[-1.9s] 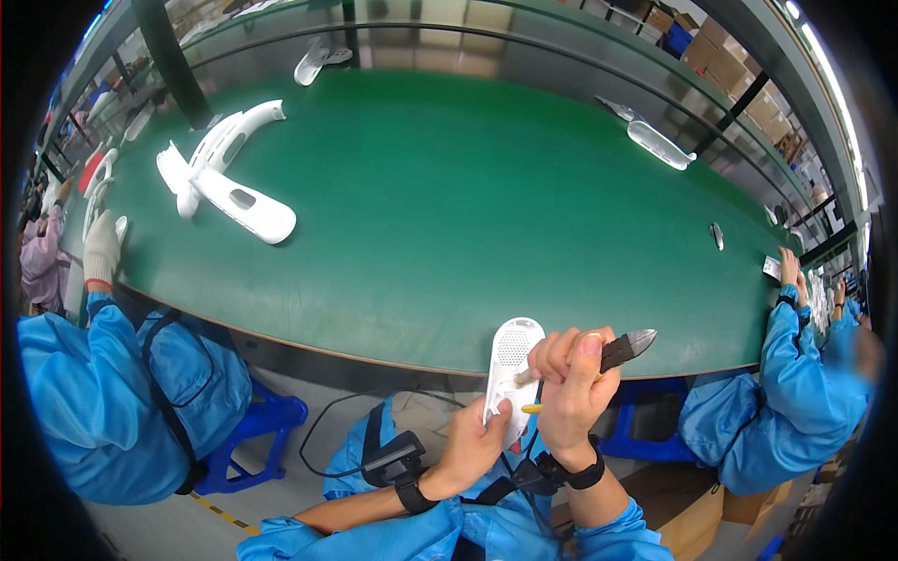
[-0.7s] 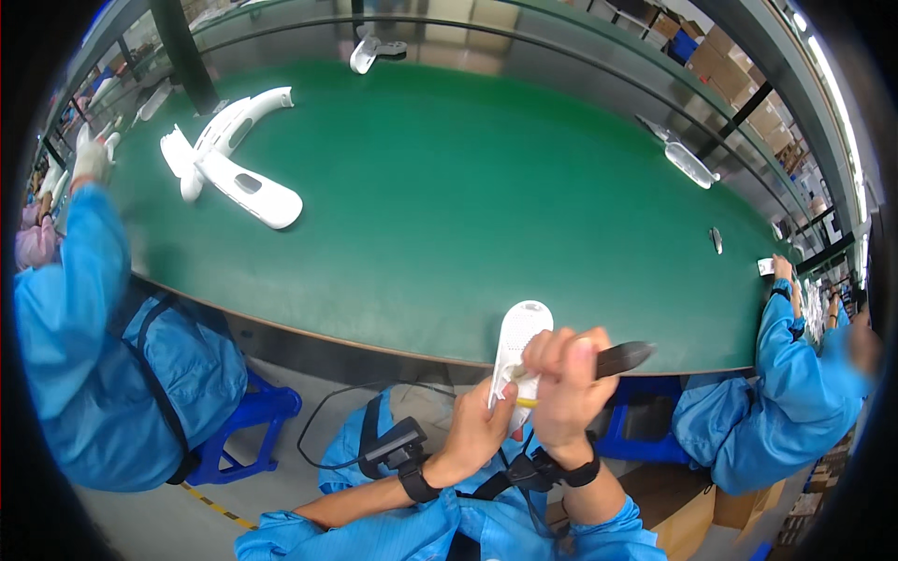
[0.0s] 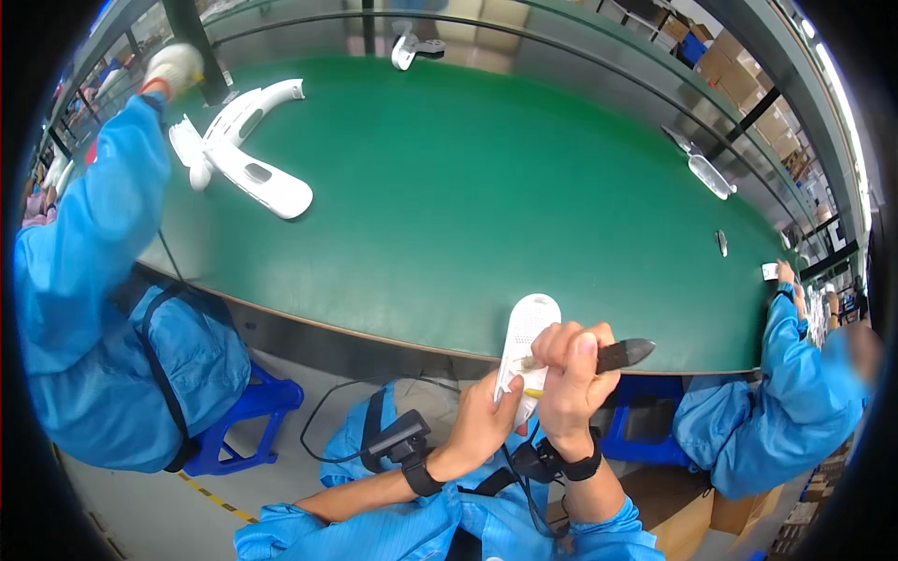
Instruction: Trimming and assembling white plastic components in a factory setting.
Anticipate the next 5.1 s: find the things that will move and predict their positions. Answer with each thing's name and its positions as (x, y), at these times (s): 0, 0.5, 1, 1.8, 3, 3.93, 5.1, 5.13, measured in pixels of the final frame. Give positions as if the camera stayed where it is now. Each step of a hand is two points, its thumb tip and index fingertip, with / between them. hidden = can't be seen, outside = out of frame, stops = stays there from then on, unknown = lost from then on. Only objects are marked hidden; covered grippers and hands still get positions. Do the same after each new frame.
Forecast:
white curved plastic shell with perforated end: (525, 353) (521, 358) (515, 348) (521, 361) (559, 369) (619, 374) (683, 341) (685, 341)
yellow-handled cutting pliers: (603, 359) (600, 354) (597, 346) (601, 355) (700, 372) (649, 359) (626, 368) (626, 368)
left hand: (521, 373)/(529, 374) (512, 389)/(521, 369) (517, 382)/(520, 389) (524, 388)/(524, 398) (514, 393)/(515, 377) (504, 393)/(511, 376) (507, 335)/(520, 322) (508, 335)/(525, 320)
right hand: (579, 334)/(578, 357) (581, 332)/(570, 350) (573, 329)/(571, 353) (577, 334)/(575, 354) (700, 347)/(678, 369) (620, 350)/(617, 336) (604, 365)/(609, 345) (604, 364)/(610, 345)

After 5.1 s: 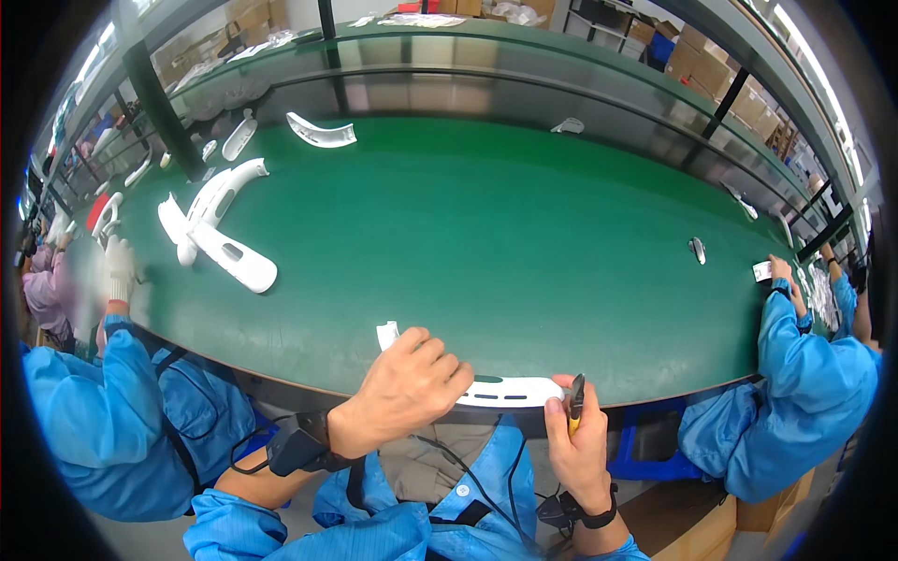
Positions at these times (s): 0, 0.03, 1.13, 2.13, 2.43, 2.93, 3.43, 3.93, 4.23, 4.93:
white curved plastic shell with perforated end: (480, 390) (481, 389) (490, 213) (516, 76) (516, 76) (516, 76) (516, 76) (516, 76) (516, 76) hidden
yellow-handled cutting pliers: (575, 404) (576, 404) (654, 380) (544, 352) (538, 348) (530, 343) (549, 366) (544, 414) (527, 403) (500, 418)
white curved plastic shell with notched end: (240, 136) (240, 136) (240, 136) (296, 129) (324, 127) (341, 122) (331, 294) (417, 416) (407, 415) (396, 405)
left hand: (446, 383)/(457, 371) (447, 383)/(461, 369) (480, 227)/(479, 206) (281, 141)/(285, 141) (306, 141)/(310, 136) (325, 132)/(328, 130) (371, 356)/(374, 319) (446, 434)/(460, 421) (448, 425)/(462, 425) (452, 419)/(466, 425)
right hand: (550, 404)/(557, 384) (550, 403)/(557, 383) (640, 366)/(650, 334) (545, 358)/(562, 321) (543, 357)/(559, 322) (533, 353)/(550, 317) (528, 371)/(549, 339) (538, 398)/(515, 416) (508, 380)/(500, 406) (476, 398)/(480, 420)

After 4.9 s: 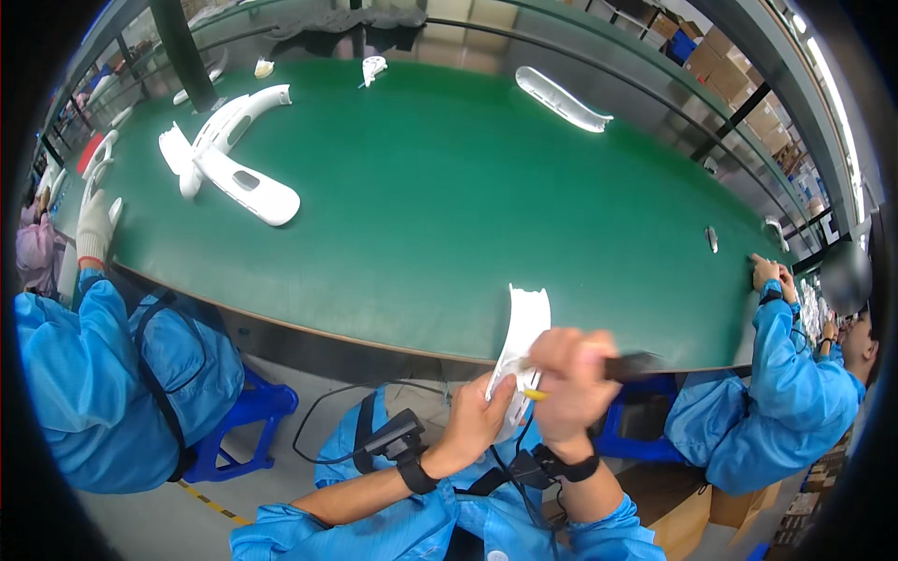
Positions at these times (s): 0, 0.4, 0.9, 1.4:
yellow-handled cutting pliers: (606, 370) (604, 383) (593, 369) (612, 388)
right hand: (589, 350)/(577, 375) (565, 351)/(562, 371) (574, 348)/(566, 362) (568, 357)/(563, 372)

